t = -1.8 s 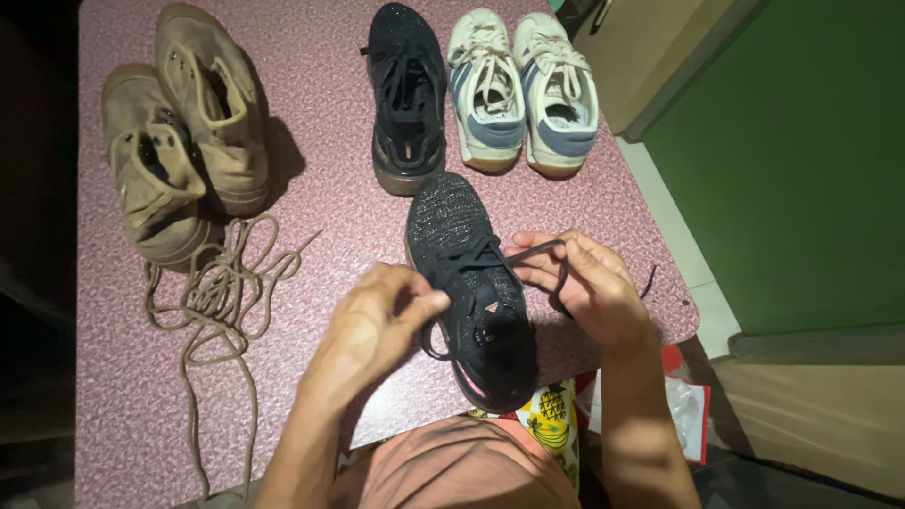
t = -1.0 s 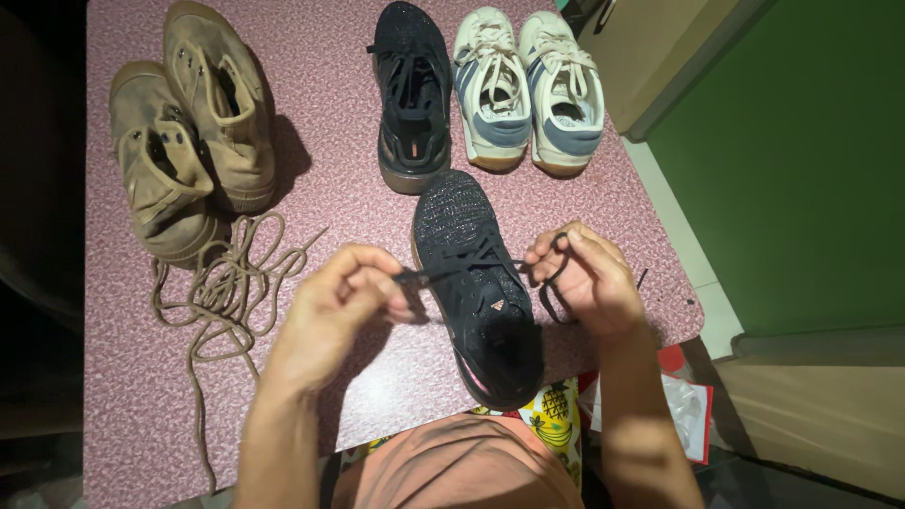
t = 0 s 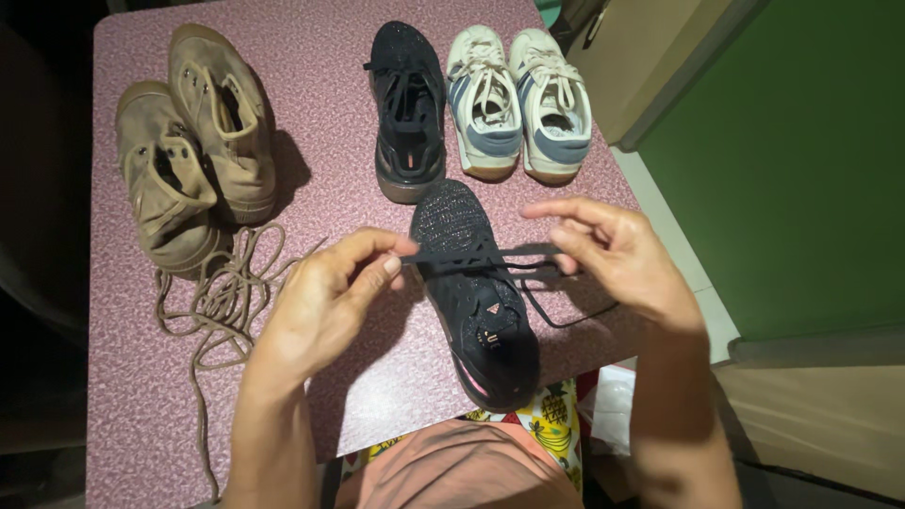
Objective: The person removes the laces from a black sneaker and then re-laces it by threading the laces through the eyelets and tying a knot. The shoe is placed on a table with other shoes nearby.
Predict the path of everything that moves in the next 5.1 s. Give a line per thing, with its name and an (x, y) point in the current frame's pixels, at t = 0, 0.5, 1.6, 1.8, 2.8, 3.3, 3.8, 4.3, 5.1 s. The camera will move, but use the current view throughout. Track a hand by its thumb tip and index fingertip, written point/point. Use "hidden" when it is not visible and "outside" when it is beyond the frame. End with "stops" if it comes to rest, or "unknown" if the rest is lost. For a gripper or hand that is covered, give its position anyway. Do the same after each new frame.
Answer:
black shoelace: (478, 257) (475, 259) (457, 270) (455, 271) (447, 281) (433, 288) (452, 273) (464, 269) (466, 270)
left hand: (395, 263)/(407, 249) (470, 260)/(462, 247) (428, 293)/(430, 271) (423, 297)/(425, 267) (438, 296)/(440, 265) (279, 317)/(304, 290) (423, 300)/(414, 299) (441, 302)/(427, 294) (355, 298)/(358, 298)
right hand: (551, 235)/(527, 213) (474, 266)/(456, 245) (476, 282)/(477, 270) (472, 289)/(472, 279) (454, 292)/(457, 285) (476, 294)/(467, 270) (483, 287)/(468, 238) (483, 282)/(495, 226) (534, 263)/(520, 228)

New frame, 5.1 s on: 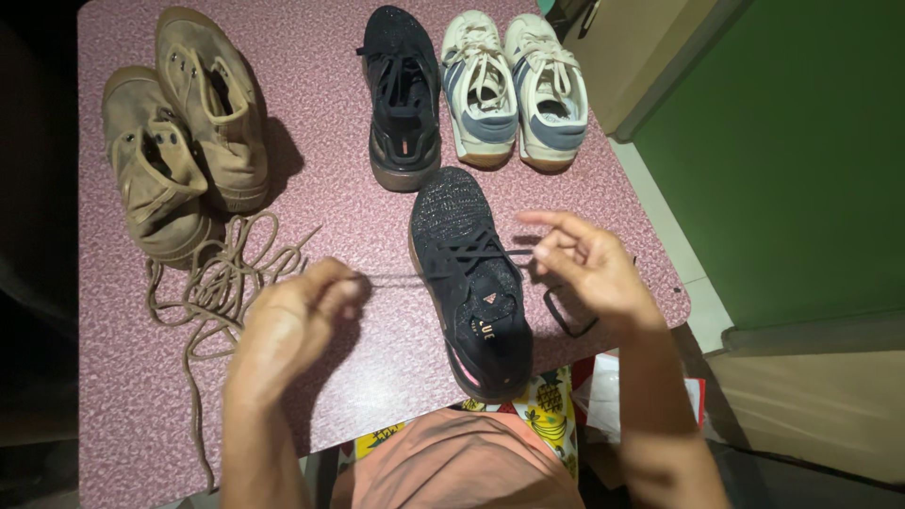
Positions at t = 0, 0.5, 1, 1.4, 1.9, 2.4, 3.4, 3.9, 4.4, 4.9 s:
black shoelace: (465, 260) (471, 262) (469, 257) (448, 266) (437, 274) (473, 269) (497, 249) stops
left hand: (352, 289)/(354, 289) (310, 286)/(317, 270) (300, 264)/(297, 235) (265, 198)/(270, 193) (202, 178)/(222, 169) (479, 265)/(488, 252) (502, 260)/(518, 239) (501, 266)/(494, 263) stops
right hand: (534, 253)/(519, 218) (555, 241)/(545, 207) (564, 254)/(550, 216) (396, 440)/(329, 411) (507, 310)/(495, 303) (519, 277)/(512, 245) (532, 272)/(515, 246) (525, 273)/(509, 256) (520, 277)/(508, 258) (518, 277)/(509, 262)

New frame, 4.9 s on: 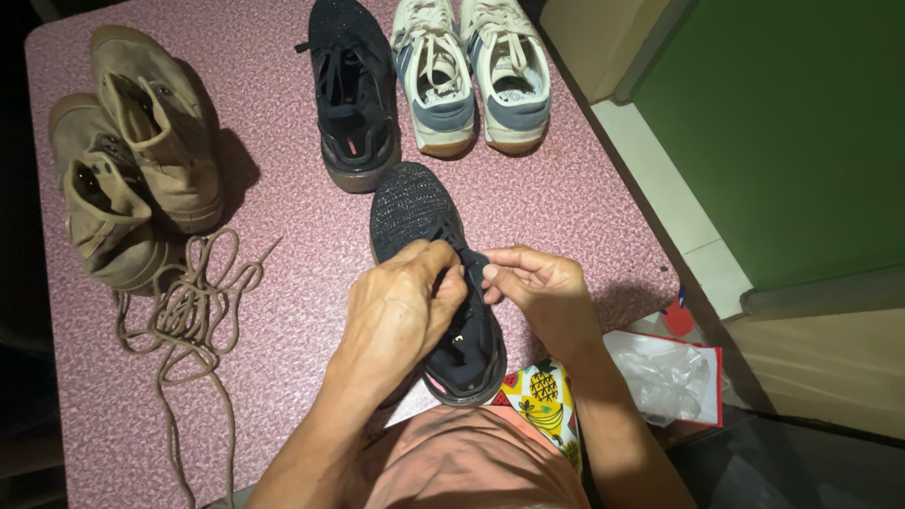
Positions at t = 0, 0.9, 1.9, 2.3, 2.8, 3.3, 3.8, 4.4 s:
black shoelace: (458, 254) (480, 257) (427, 269) (431, 267) (435, 267) (411, 280) (419, 282) (412, 276)
left hand: (461, 272)/(449, 272) (481, 298)/(458, 243) (399, 312)/(389, 308) (402, 308)/(392, 298) (369, 326)/(378, 315) (371, 303)/(381, 312) (293, 311)/(301, 313) (411, 276)/(414, 254)
right hand: (486, 274)/(477, 259) (573, 233)/(554, 235) (480, 274)/(466, 250) (489, 279)/(489, 279) (548, 248)/(539, 259) (448, 242)/(426, 211) (486, 248)/(455, 226) (411, 275)/(390, 241)

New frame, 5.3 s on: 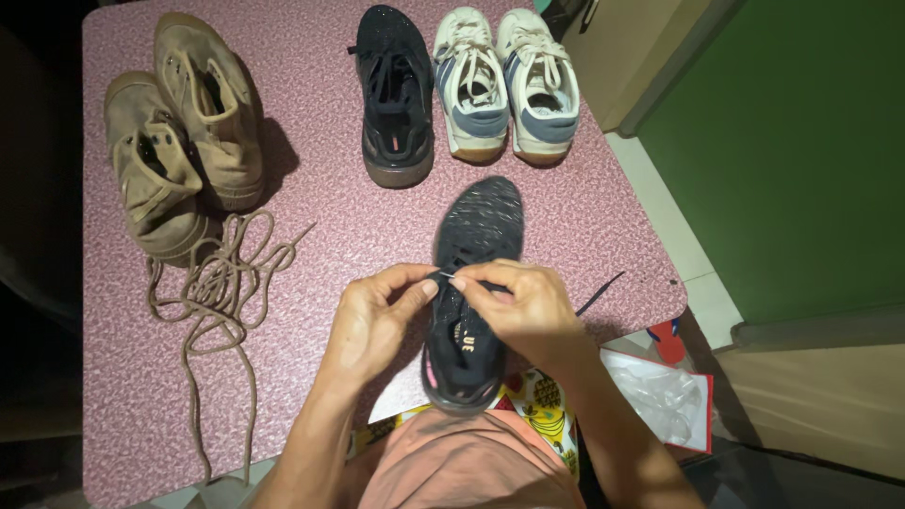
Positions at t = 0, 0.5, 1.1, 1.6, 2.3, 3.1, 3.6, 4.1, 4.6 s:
black knit sneaker: (468, 294) (470, 296) (470, 299) (469, 302) (467, 285) (483, 277) stops
black shoelace: (455, 274) (455, 277) (456, 278) (450, 282) (449, 273) (479, 262) (505, 239) (474, 197) (488, 223)
left hand: (432, 287)/(439, 277) (425, 285)/(440, 273) (433, 290)/(441, 279) (414, 272)/(422, 271) (391, 280)/(384, 253) (378, 289)/(378, 296) (498, 245)/(507, 221) (474, 135)/(458, 138) (564, 122)/(568, 64)
right hand: (466, 287)/(462, 276) (462, 289)/(464, 284) (462, 292)/(461, 287) (458, 302)/(462, 278) (482, 280)/(485, 210) (558, 265)/(544, 236) (521, 196)/(507, 158) (486, 215)/(474, 206) (494, 225)/(477, 226)

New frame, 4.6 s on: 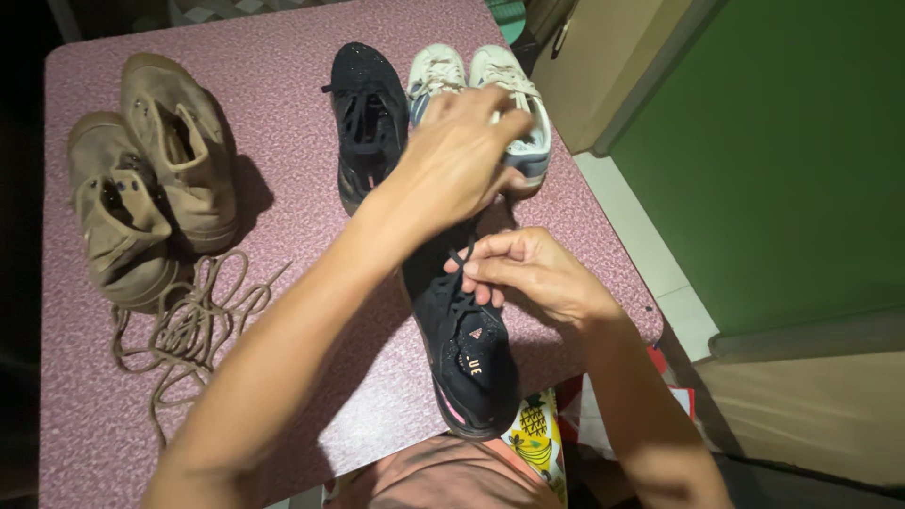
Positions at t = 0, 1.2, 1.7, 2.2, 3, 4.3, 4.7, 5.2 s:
black shoelace: (462, 269) (487, 290) (462, 304) (462, 304) (468, 309) (468, 321) (457, 310) (384, 394)
left hand: (529, 172)/(529, 119) (471, 285)/(476, 280) (395, 349)/(389, 360) (450, 316)/(453, 299) (466, 270)/(461, 255) (463, 297)/(469, 293) (426, 293)/(420, 271) (446, 351)/(451, 280)
right hand: (469, 268)/(452, 269) (513, 293)/(503, 287) (538, 275)/(513, 274) (476, 284)/(456, 270) (474, 286)/(470, 220) (480, 310)/(492, 302) (500, 312)/(509, 314) (488, 348)/(482, 319)

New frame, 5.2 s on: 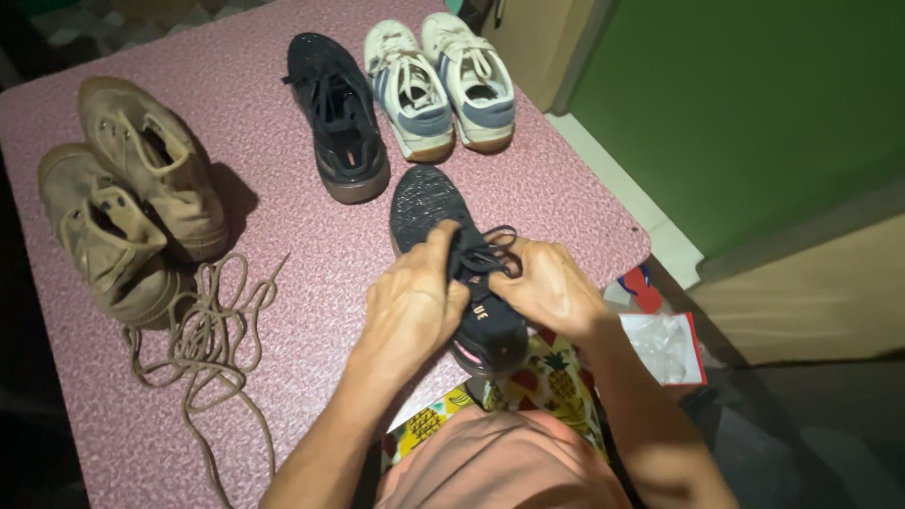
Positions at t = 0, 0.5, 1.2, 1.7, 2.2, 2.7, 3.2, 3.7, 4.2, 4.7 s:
black knit sneaker: (458, 271) (407, 286) (376, 346) (376, 346) hidden hidden hidden hidden hidden hidden
red shoebox with plastic wrap inside: (652, 349) (652, 349) (652, 349) (652, 349) (652, 349) (652, 349) (652, 349) (812, 291) (784, 287) (773, 246)
left hand: (459, 285)/(449, 216) (311, 289)/(307, 248) (585, 393)/(593, 371) (709, 344)/(719, 328) (721, 304)/(731, 295) (657, 346)/(668, 338) (643, 386)/(666, 375) (683, 373)/(700, 356) (678, 371)/(680, 359) (684, 353)/(689, 349)
right hand: (497, 277)/(486, 255) (456, 274)/(443, 254) (533, 267)/(519, 249) (623, 295)/(618, 276) (640, 310)/(645, 304) (661, 310)/(658, 317) (674, 335)/(688, 324) (686, 364)/(688, 365) (696, 369)/(690, 370) (705, 356)/(696, 349)

